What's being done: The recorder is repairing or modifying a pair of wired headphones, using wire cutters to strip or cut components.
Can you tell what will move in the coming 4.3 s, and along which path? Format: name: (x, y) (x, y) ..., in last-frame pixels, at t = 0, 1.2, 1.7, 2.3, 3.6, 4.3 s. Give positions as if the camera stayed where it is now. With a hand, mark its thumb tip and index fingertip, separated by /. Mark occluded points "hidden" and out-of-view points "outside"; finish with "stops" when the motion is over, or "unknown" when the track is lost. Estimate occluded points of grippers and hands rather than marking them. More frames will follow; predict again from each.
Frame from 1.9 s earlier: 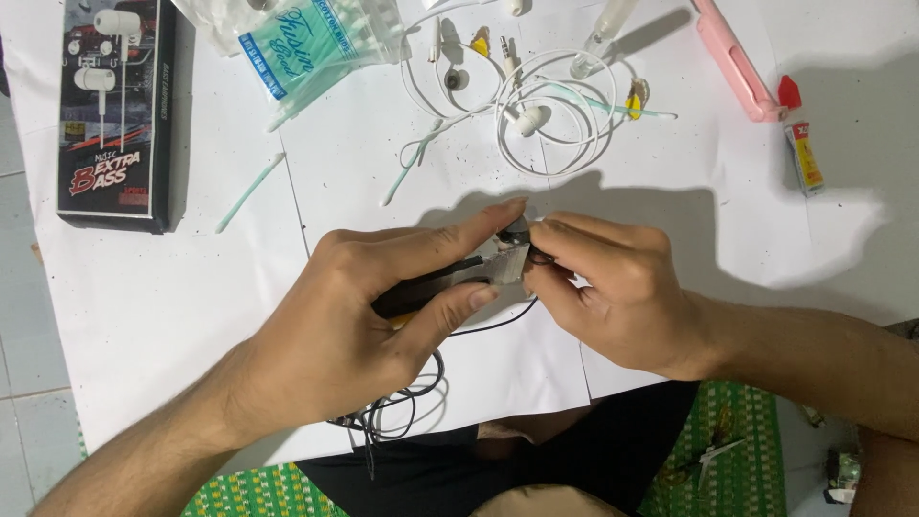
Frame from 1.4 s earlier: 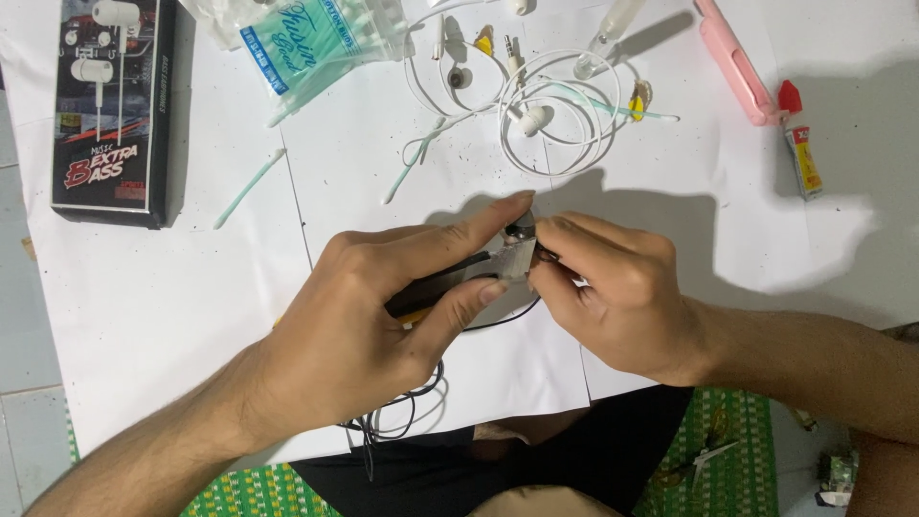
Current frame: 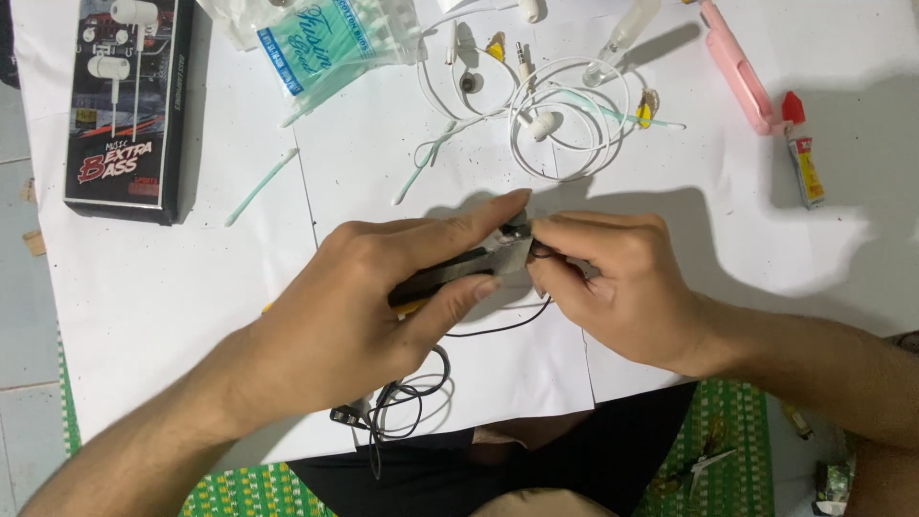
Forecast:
yellow and black utility knife: (419, 286) (402, 300) (405, 308) (401, 312) (410, 305) (414, 296)
black wired earphones: (517, 233) (532, 256) (536, 265) (537, 265) (535, 265) (530, 255)
left hand: (488, 293)/(523, 196) (473, 331)/(534, 242) (474, 343)/(545, 252) (465, 347)/(542, 253) (483, 329)/(535, 253) (485, 320)/(525, 247)
right hand: (538, 254)/(534, 243) (547, 285)/(548, 298) (549, 298)/(543, 303) (552, 298)/(534, 298) (546, 294)/(539, 298) (542, 283)/(532, 271)

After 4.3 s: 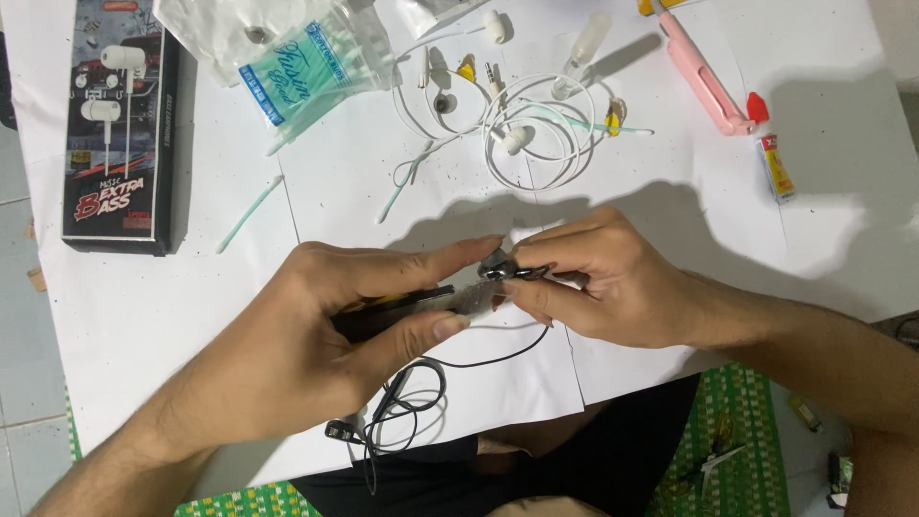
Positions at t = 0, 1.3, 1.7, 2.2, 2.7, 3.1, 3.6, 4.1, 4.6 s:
yellow and black utility knife: (381, 313) (370, 326) (369, 337) (373, 326) (377, 318) (380, 318) (383, 317) (376, 325) (367, 329)
black wired earphones: (500, 267) (497, 279) (507, 290) (505, 283) (497, 276) (499, 269) (498, 256) (498, 274) (503, 268)
left hand: (450, 332)/(484, 260) (442, 352)/(493, 259) (437, 372)/(500, 277) (449, 350)/(492, 279) (447, 341)/(482, 273) (448, 335)/(481, 263) (456, 331)/(485, 237) (447, 346)/(495, 258) (441, 355)/(493, 263)
right hand: (513, 294)/(503, 283) (516, 309)/(508, 315) (524, 324)/(505, 321) (516, 314)/(513, 312) (514, 302)/(504, 285) (514, 292)/(508, 272) (513, 277)/(507, 260) (514, 305)/(518, 300) (523, 292)/(507, 291)

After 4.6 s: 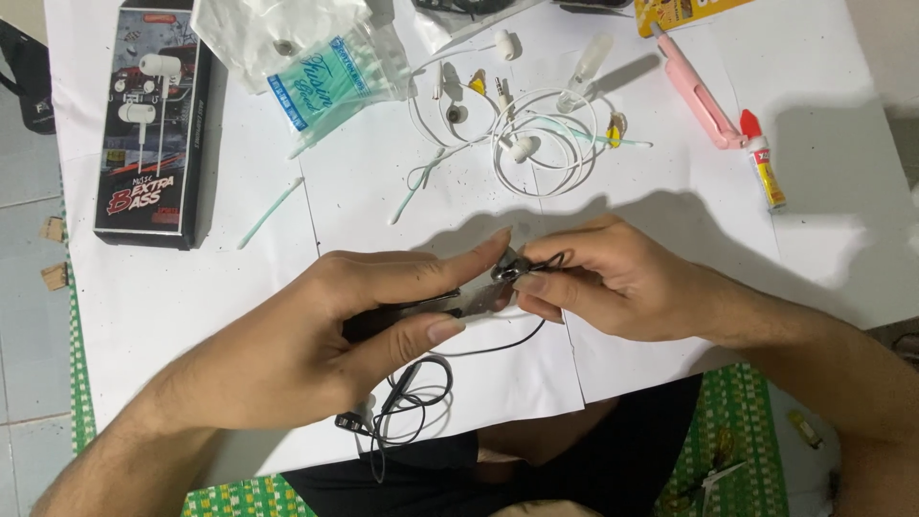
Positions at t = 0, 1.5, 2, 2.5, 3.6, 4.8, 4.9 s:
black wired earphones: (511, 267) (522, 263) (523, 272) (522, 272) (525, 267) stops
left hand: (453, 343)/(503, 259) (457, 333)/(507, 251) (455, 339)/(512, 255) (455, 339)/(508, 255) (466, 325)/(509, 245) (465, 333)/(514, 240) (465, 335)/(517, 243)
right hand: (530, 290)/(514, 290) (535, 282)/(520, 300) (540, 289)/(528, 314) (537, 292)/(525, 310) (531, 290)/(520, 272) (540, 290)/(535, 293) (544, 287)/(530, 294)

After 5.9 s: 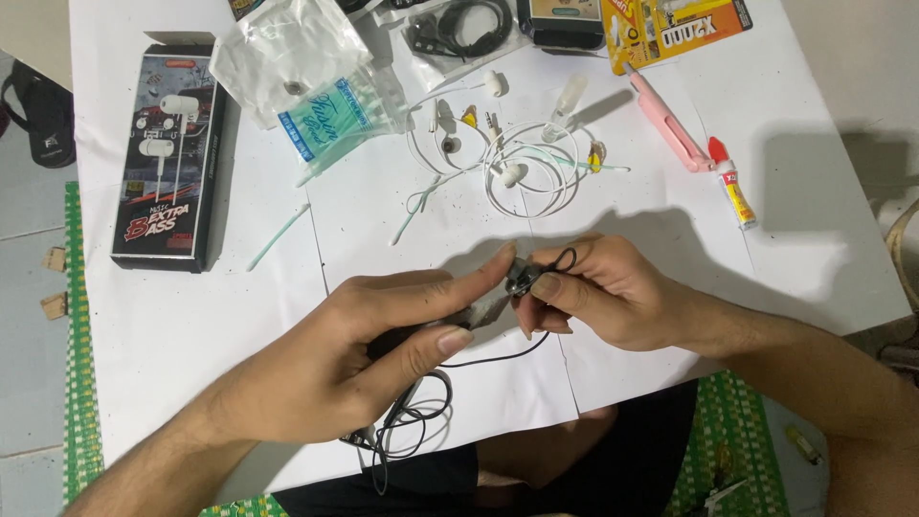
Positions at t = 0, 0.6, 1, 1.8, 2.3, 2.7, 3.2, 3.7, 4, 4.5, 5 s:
yellow and black utility knife: (399, 336) (403, 332) (402, 327) (409, 324) (406, 322) (446, 310) (434, 271) (422, 292) (409, 290) (390, 280) (386, 294)
black wired earphones: (523, 279) (523, 279) (520, 279) (513, 269) (504, 269) (502, 231) (501, 212) (521, 262) (515, 266) (504, 261) (507, 268)
left hand: (460, 347)/(507, 266) (469, 344)/(508, 266) (466, 338)/(502, 260) (478, 328)/(503, 245) (472, 327)/(498, 242) (480, 338)/(475, 211) (456, 273)/(418, 261) (451, 287)/(437, 267) (430, 288)/(427, 265) (397, 273)/(402, 254) (465, 291)/(405, 269)
right hand: (541, 286)/(523, 312) (532, 297)/(528, 311) (528, 296)/(527, 298) (521, 289)/(531, 277) (519, 295)/(520, 286) (521, 243)/(530, 278) (524, 216)/(522, 247) (547, 228)/(528, 212) (512, 291)/(510, 261) (511, 291)/(510, 272) (520, 289)/(506, 259)

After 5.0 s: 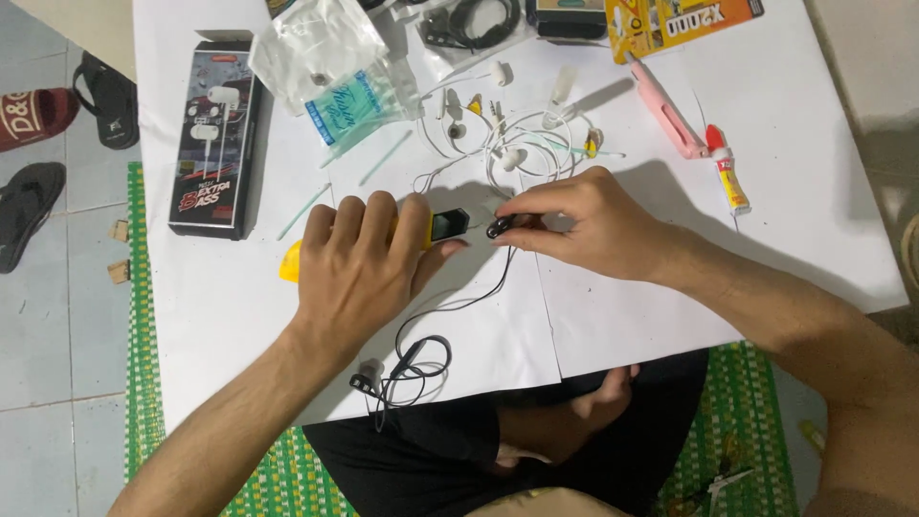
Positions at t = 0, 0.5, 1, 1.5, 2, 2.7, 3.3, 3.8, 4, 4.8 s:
yellow and black utility knife: (385, 240) (372, 250) (374, 255) (378, 265) (376, 268) (370, 280) (373, 287) stops
black wired earphones: (498, 227) (495, 233) (494, 242) (501, 248) (501, 253) stops
left hand: (457, 244)/(403, 219) (424, 232)/(431, 224) (446, 240)/(436, 225) (439, 249)/(436, 232) (434, 257)/(437, 237) (420, 248)/(427, 242) (427, 249)/(433, 241) (422, 247)/(428, 247) (432, 251)/(429, 250) (430, 254)/(428, 250)
right hand: (510, 246)/(498, 218) (502, 254)/(487, 219) (510, 259)/(483, 231) (516, 268)/(485, 235) (516, 274)/(485, 242) (507, 277)/(486, 244) stops

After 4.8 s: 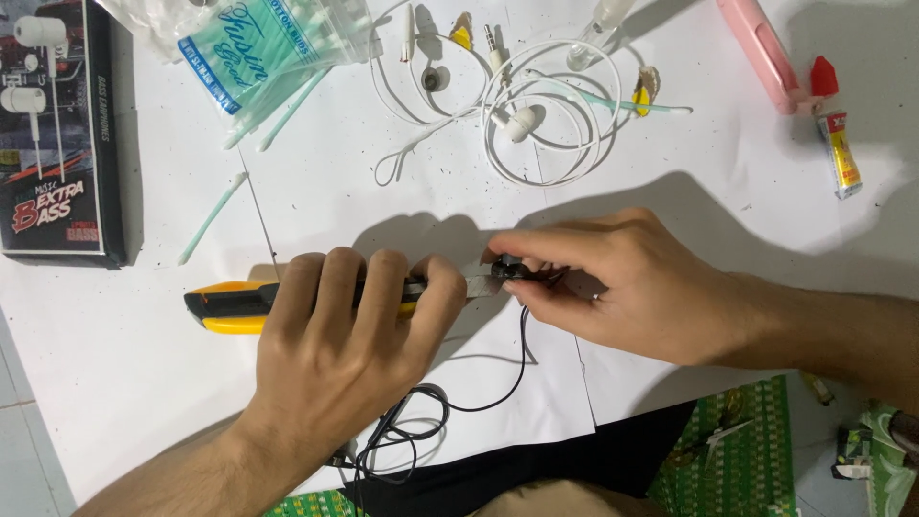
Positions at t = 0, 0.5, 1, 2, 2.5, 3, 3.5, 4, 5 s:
yellow and black utility knife: (339, 299) (362, 221) (370, 192) (413, 181) (413, 181) (413, 181) (413, 181) (356, 179) (369, 251)
black wired earphones: (508, 267) (516, 241) (523, 238) (519, 224) (541, 229) (539, 139) (540, 134) (460, 65) (434, 120)
left hand: (415, 274)/(414, 271) (459, 263)/(435, 233) (471, 268)/(449, 220) (376, 236)/(381, 227) unknown
right hand: (519, 297)/(491, 246) (520, 274)/(497, 238) (520, 265)/(502, 243) (495, 254)/(499, 219) (517, 249)/(519, 230) (512, 181)/(512, 162) (515, 177)/(512, 161) (438, 131)/(436, 119) (434, 108)/(467, 156)

